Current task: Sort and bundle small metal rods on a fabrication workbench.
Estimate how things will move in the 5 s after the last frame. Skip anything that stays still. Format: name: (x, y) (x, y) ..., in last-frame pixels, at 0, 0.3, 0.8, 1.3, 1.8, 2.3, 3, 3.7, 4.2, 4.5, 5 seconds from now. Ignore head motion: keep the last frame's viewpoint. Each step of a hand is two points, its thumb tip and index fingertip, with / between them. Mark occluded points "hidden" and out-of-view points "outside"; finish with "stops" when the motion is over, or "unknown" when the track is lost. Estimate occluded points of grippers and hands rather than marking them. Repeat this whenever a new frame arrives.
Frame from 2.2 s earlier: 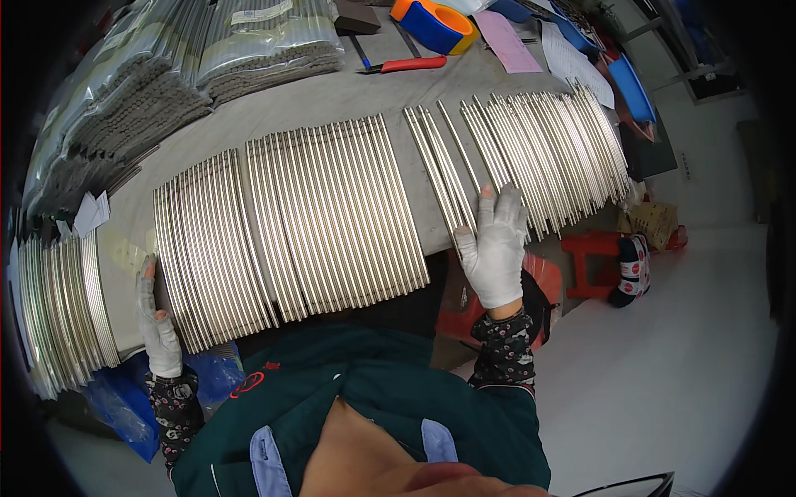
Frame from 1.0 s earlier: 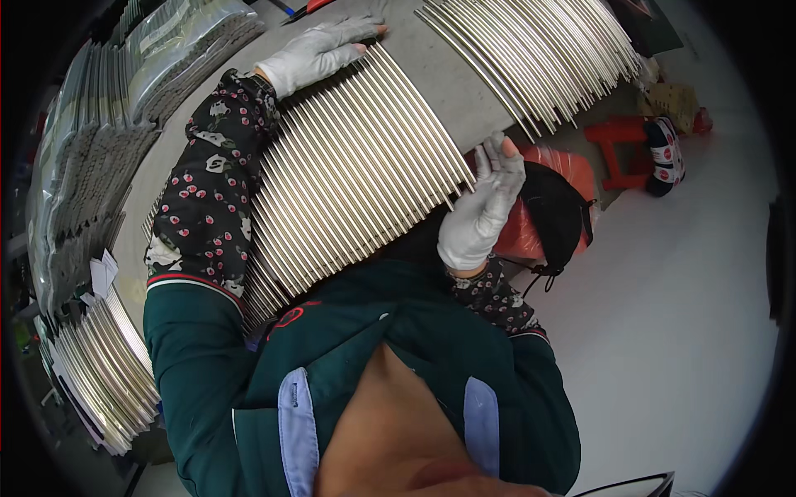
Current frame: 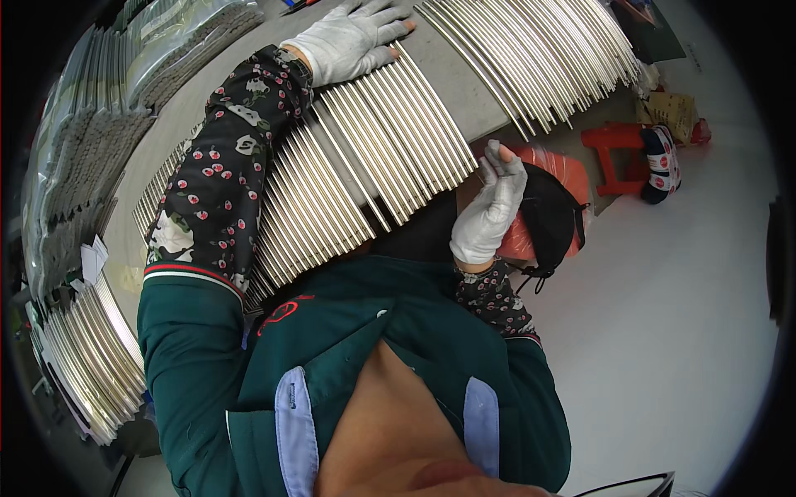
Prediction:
large bunch of metal rods: (280, 209) (280, 209) (203, 221) (205, 237) (218, 261) (226, 263) (213, 272) (129, 190) (113, 149) (187, 215) (184, 254)
small bunch of metal rods: (404, 134) (389, 123) (348, 128) (318, 127) stops
left hand: (386, 55)/(406, 21) (401, 170)/(437, 116) (237, 322)/(237, 278) (135, 255)/(115, 222) (144, 273)/(121, 248) (140, 259)/(115, 222) (177, 343)/(175, 321) (100, 327)/(33, 301) (44, 212)/(33, 194) (111, 210)/(111, 195) (115, 293)/(100, 261)
right hand: (509, 178)/(502, 147) (505, 188)/(499, 160) (359, 241)/(363, 187) (150, 244)/(127, 189) (157, 273)/(138, 215) (285, 321)/(310, 330) (240, 362)/(227, 339) (59, 398)/(96, 339) (104, 261)/(102, 240) (142, 324)/(144, 303) (166, 301)/(186, 285)

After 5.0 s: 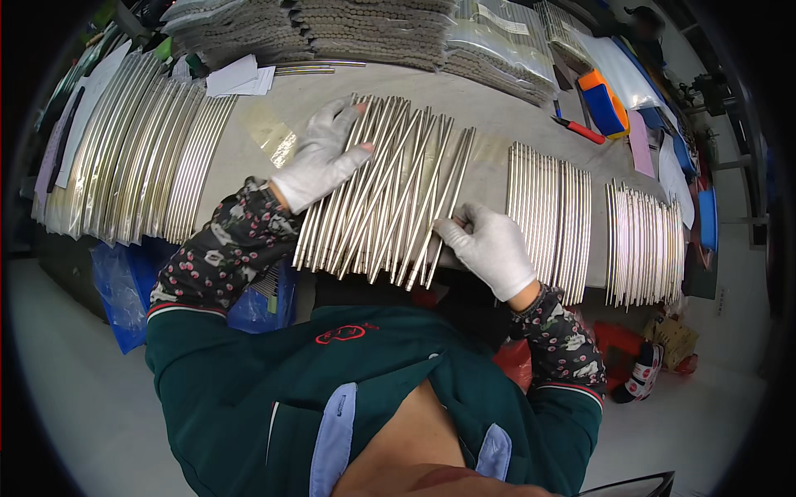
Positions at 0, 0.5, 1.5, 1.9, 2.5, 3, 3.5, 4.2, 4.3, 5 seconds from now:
small bunch of metal rods: (550, 221) (550, 221) (550, 221) (553, 231) (546, 234) (625, 296) (570, 156) (498, 210) (501, 208) (534, 212)
left hand: (371, 149)/(355, 104) (356, 168)/(350, 135) (403, 274)/(437, 208) (502, 272)/(559, 245) (548, 277)/(598, 289) (639, 309)/(668, 298) (638, 161)/(632, 139) (525, 243)/(545, 205) (533, 244)/(550, 207) (536, 264)/(579, 223)
right hand: (439, 222)/(460, 230) (436, 202)/(462, 202) (444, 257)/(461, 191) (608, 283)/(614, 279) (572, 297)/(544, 300) (664, 354)/(623, 316) (544, 229)/(555, 213) (530, 252)/(546, 231) (554, 232)/(569, 223) (546, 270)/(579, 219)

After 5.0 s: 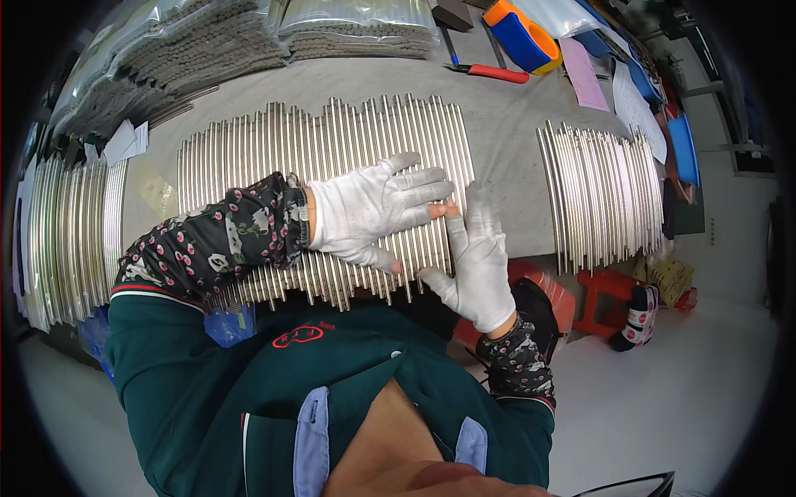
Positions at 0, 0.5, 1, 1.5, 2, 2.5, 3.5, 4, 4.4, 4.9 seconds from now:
large bunch of metal rods: (264, 193) (264, 193) (264, 193) (264, 193) (264, 193) (264, 193) (262, 224) (260, 230) (248, 231) (248, 231)
small bunch of metal rods: (410, 193) (431, 210) (446, 227) (458, 229) (449, 227) (448, 223) (431, 224) (421, 219) (422, 208) (428, 194)
left hand: (393, 271)/(452, 201) (446, 143)/(468, 100) (454, 160)/(477, 121) (466, 164)/(491, 127) (461, 161)/(484, 124) (440, 190)/(472, 154) (343, 206)/(378, 144) (382, 202)/(403, 151) (346, 164)/(361, 112) (327, 177)/(348, 125)
right hand: (422, 270)/(450, 196) (440, 302)/(493, 222) (446, 302)/(502, 237) (469, 303)/(468, 296) (413, 325)/(404, 313) (427, 309)/(423, 301) (382, 345)/(374, 328) (351, 353)/(340, 340) (349, 336)/(331, 318) (318, 358)/(297, 335)

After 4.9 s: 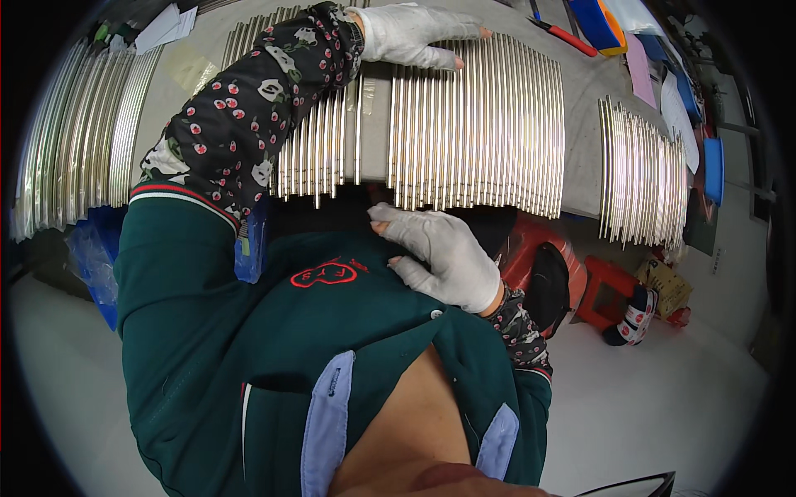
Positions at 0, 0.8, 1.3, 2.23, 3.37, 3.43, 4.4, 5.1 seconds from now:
large bunch of metal rods: (305, 118) (295, 120) (327, 109) (297, 117) (280, 102) (295, 104) (292, 108) (306, 95)
left hand: (453, 64)/(477, 29) (347, 90)/(380, 36) (366, 38)/(386, 2) (301, 36)/outside (278, 31)/(291, 1) (278, 32)/(292, 1) (284, 68)/(306, 20) unknown
right hand: (398, 258)/(382, 225) (353, 268)/(332, 238) (333, 245)/(315, 212) (284, 268)/(261, 240) (225, 245)/(207, 212) (236, 247)/(220, 213) (290, 237)/(275, 204) (263, 243)/(246, 213)

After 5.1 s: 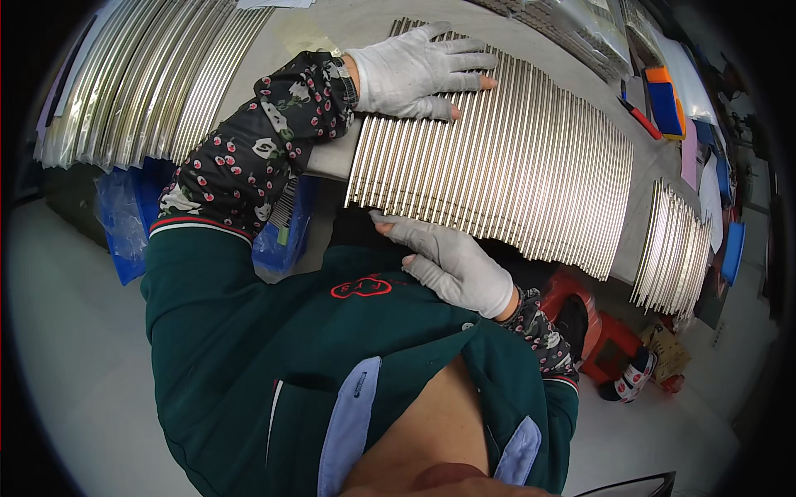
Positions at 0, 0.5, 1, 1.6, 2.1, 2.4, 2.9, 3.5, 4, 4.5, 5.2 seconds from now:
large bunch of metal rods: (460, 130) (480, 127) (518, 110) (453, 114) (438, 135) (444, 128) stops
dark brown sanding block: hidden (682, 62) (660, 51) (663, 82) (569, 200) (561, 191) (511, 198) (449, 166) (433, 201) (524, 216) (469, 163)
right hand: (404, 265)/(384, 230) (603, 204)/(596, 164) (662, 65)/(666, 53) (663, 94)/(673, 96) (583, 221)/(599, 162) (550, 225)/(584, 161) (500, 233)/(545, 164) (438, 211)/(484, 145) (427, 239)/(470, 173) (503, 249)/(560, 196) (449, 214)/(483, 150)

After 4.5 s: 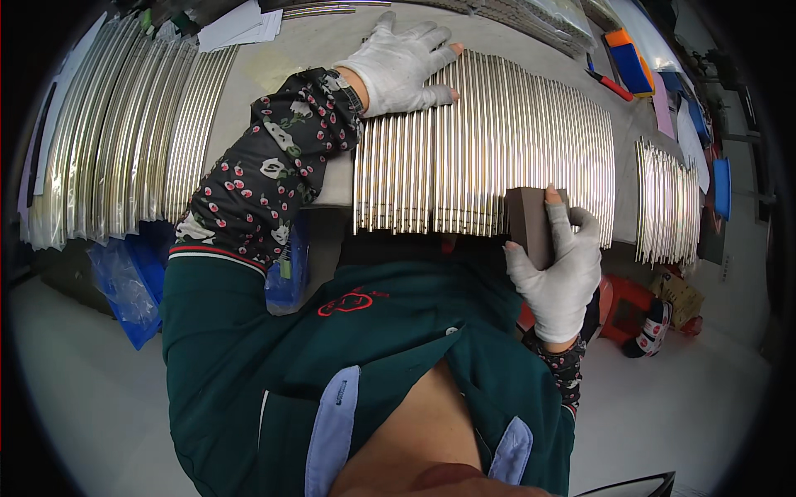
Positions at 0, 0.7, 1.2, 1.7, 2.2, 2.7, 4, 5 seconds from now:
large bunch of metal rods: (432, 139) (432, 139) (434, 140) (430, 134) (424, 130) (423, 136) (401, 136) (420, 138)
dark brown sanding block: (535, 224) (475, 183) (565, 221) (596, 214) (610, 219) (625, 229) (640, 253) (659, 253)
left hand: (455, 95)/(455, 42) (460, 94)/(461, 41) (433, 85)/(455, 37) (408, 102)/(428, 49) (397, 265)/(443, 208) (459, 280)/(510, 234) (486, 286)/(527, 244) (541, 269)/(576, 245)
right hand: (510, 248)/(555, 188) (454, 225)/(476, 159) (534, 240)/(582, 184) (564, 233)/(608, 192) (578, 236)/(618, 199) (588, 239)/(629, 204) (611, 253)/(642, 227) (627, 257)/(654, 236)

